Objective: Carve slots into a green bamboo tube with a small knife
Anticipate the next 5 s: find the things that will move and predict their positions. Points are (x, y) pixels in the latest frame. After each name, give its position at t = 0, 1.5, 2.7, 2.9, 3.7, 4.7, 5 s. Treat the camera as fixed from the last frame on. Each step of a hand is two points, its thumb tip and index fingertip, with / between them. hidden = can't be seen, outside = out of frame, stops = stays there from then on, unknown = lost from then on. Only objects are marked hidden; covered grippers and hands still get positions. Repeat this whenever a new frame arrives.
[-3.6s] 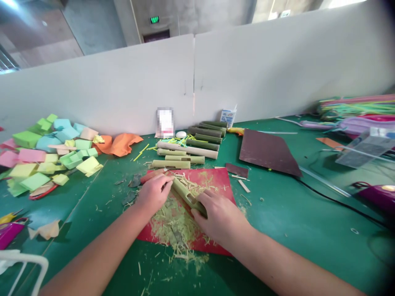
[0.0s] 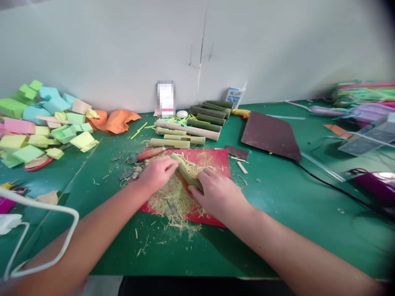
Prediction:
small knife blade: (178, 163) (174, 155) stops
left hand: (179, 166)/(183, 165) (177, 163)/(181, 161) (178, 165)/(182, 163) (181, 169)/(186, 167) (174, 159)/(177, 155) (178, 171)/(183, 168) (183, 176)/(188, 173)

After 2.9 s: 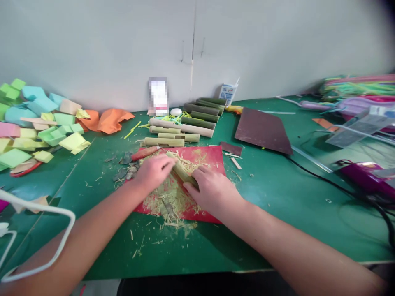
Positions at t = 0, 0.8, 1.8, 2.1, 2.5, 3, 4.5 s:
small knife blade: (169, 156) (169, 157) (168, 158) (168, 156) (169, 154) (185, 178) (186, 182)
left hand: (175, 168)/(180, 166) (168, 158)/(171, 154) (172, 171)/(177, 167) (177, 175)/(182, 172) (171, 165)/(174, 163) (175, 175)/(180, 170) (177, 177)/(184, 171)

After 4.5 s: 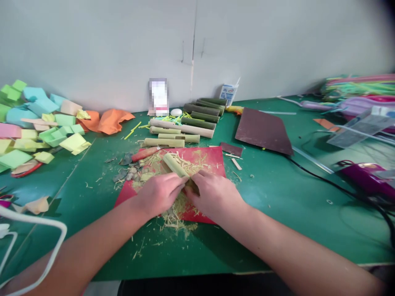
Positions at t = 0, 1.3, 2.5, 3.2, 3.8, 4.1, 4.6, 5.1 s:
small knife blade: (186, 180) (170, 153) hidden (168, 152) (166, 153) (162, 156) (167, 159) (170, 161)
left hand: (177, 175)/(184, 169) (173, 163)/(176, 161) (176, 169)/(181, 166) (170, 163)/(175, 161) (170, 164)/(174, 162) (163, 161)/(167, 158) (165, 161)/(170, 156) (169, 164)/(174, 161)

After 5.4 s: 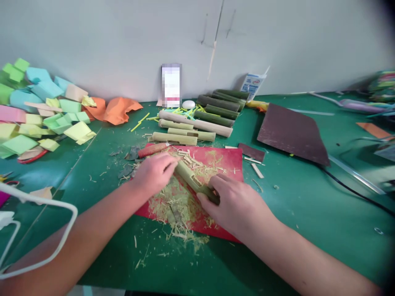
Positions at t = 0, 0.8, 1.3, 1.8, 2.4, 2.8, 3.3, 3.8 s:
slotted green bamboo tube: (196, 183) (197, 187) (197, 187) (195, 185) (199, 181) (197, 159) (198, 174) (198, 177)
small knife blade: (177, 161) (182, 166) (171, 158) (164, 152) (165, 149) (163, 149) (170, 155) (172, 156)
left hand: (180, 168)/(184, 167) (179, 168)/(185, 165) (169, 160)/(174, 157) (162, 156)/(168, 151) (162, 156)/(168, 149) (160, 155)/(166, 148) (168, 160)/(173, 154) (171, 160)/(175, 156)
right hand: (205, 193)/(214, 198) (217, 171)/(212, 172) (209, 168)/(208, 164) (168, 157)/(176, 153) (181, 144)/(183, 140) (222, 131)/(218, 135) (221, 171)/(217, 173) (214, 187)/(215, 182)

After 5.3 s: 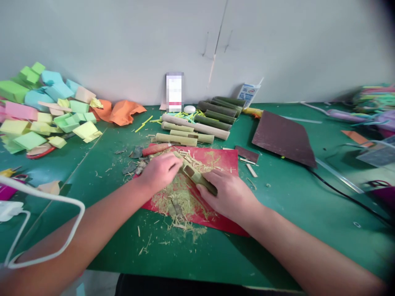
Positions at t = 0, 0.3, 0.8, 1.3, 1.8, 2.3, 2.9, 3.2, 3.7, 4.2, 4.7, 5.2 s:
small knife blade: (182, 164) (185, 168) (185, 167) (183, 164) (184, 166) (178, 155) (182, 161) (188, 169) (187, 170) (180, 154) (183, 161) (185, 161)
left hand: (179, 161)/(181, 163) (181, 162)/(182, 164) (181, 163)/(182, 165) (181, 163)/(183, 165) (182, 163)/(183, 165) (180, 158)/(181, 158) (182, 161)/(183, 163) (184, 165)/(185, 166) (183, 164)/(184, 166) (178, 157)/(182, 153) (185, 163)/(186, 164) (186, 164)/(188, 165)

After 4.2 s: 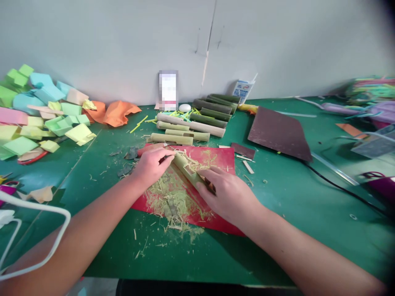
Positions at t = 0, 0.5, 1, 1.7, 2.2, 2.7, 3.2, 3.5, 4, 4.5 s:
small knife blade: (175, 154) (179, 161) (180, 161) (185, 168) (187, 170) (184, 167) (176, 155) (189, 172) (190, 175) (191, 177)
left hand: (173, 157)/(178, 153) (180, 163)/(182, 164) (181, 164)/(184, 164) (183, 165)/(184, 167) (183, 167)/(186, 168) (182, 166)/(183, 167) (174, 157)/(177, 157) (185, 171)/(188, 171) stops
right hand: (201, 182)/(201, 184) (198, 189)/(200, 186) (198, 189)/(200, 186) (199, 190)/(201, 187) (198, 190)/(200, 187) (198, 190)/(200, 186) (198, 189)/(201, 188) stops

